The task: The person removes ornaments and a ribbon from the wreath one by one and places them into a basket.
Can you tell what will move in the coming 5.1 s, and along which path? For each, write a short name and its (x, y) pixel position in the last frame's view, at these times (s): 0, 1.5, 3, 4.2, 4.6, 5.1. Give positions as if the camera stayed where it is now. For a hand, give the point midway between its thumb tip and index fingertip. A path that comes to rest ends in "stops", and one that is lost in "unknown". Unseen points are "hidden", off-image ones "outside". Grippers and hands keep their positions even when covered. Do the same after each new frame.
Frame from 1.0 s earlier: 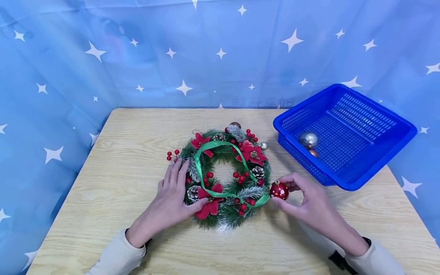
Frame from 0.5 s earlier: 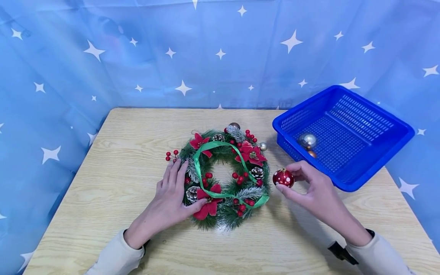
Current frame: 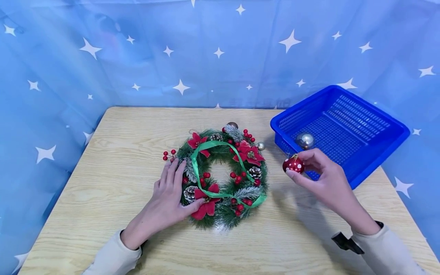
red polka-dot ball ornament: (294, 166) (319, 140) (314, 149) (316, 130) stops
right hand: (299, 167) (324, 140) (320, 153) (264, 176) (255, 182) (251, 182)

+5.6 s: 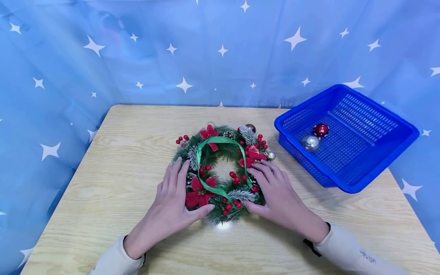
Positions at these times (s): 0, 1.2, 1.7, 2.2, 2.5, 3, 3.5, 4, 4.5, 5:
small pale gold ball ornament: (271, 156) (271, 156) (271, 156) (271, 156) (271, 156) (271, 156) (271, 156) (271, 156) (272, 186) (273, 184)
left hand: (206, 183) (206, 179) (205, 176) (202, 174) (206, 177) (209, 181) (207, 179) stops
right hand: (251, 185) (261, 178) (258, 172) (257, 171) (255, 173) (253, 177) (260, 177) (269, 178) (276, 184) (277, 185)

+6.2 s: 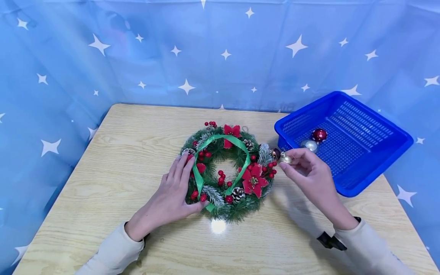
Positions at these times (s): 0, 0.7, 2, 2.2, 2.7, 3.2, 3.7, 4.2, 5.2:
small pale gold ball ornament: (285, 159) (309, 145) (312, 152) (312, 154) (311, 157) hidden hidden hidden hidden
right hand: (289, 162) (314, 145) (317, 155) (318, 157) (321, 163) (320, 162) (322, 150) (295, 153) (258, 175)

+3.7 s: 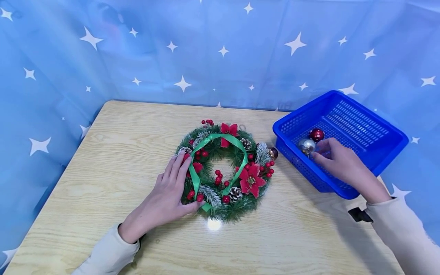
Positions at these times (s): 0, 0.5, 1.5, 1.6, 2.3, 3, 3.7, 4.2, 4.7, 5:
right hand: (319, 150) (293, 153) (256, 175) (256, 175) (250, 182) (253, 180) (258, 169) (253, 172) (248, 174) (245, 176)

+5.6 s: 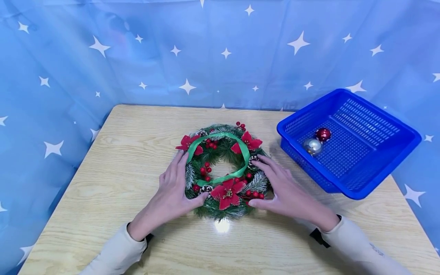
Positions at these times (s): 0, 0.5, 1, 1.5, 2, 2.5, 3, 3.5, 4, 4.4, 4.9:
bronze ball ornament: (279, 159) (279, 159) (277, 190) (279, 183) (285, 172) (294, 166) (314, 150) (321, 146) (324, 149) (323, 154) (323, 156)
right hand: (256, 180) (272, 185) (277, 191) (283, 184) (290, 173) (299, 165) (320, 151) (328, 146) (328, 150) (326, 155) (325, 159)

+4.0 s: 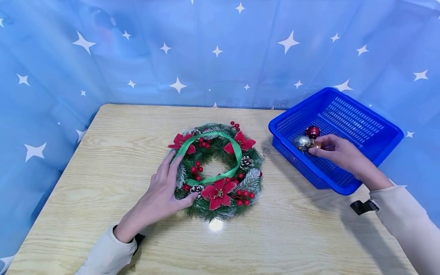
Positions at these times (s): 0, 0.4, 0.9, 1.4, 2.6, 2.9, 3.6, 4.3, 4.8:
bronze ball ornament: (315, 147) (314, 152) (314, 154) stops
right hand: (318, 148) (316, 152) (315, 156) (319, 142) (249, 177) (247, 179) (242, 186) (255, 173) (251, 176)

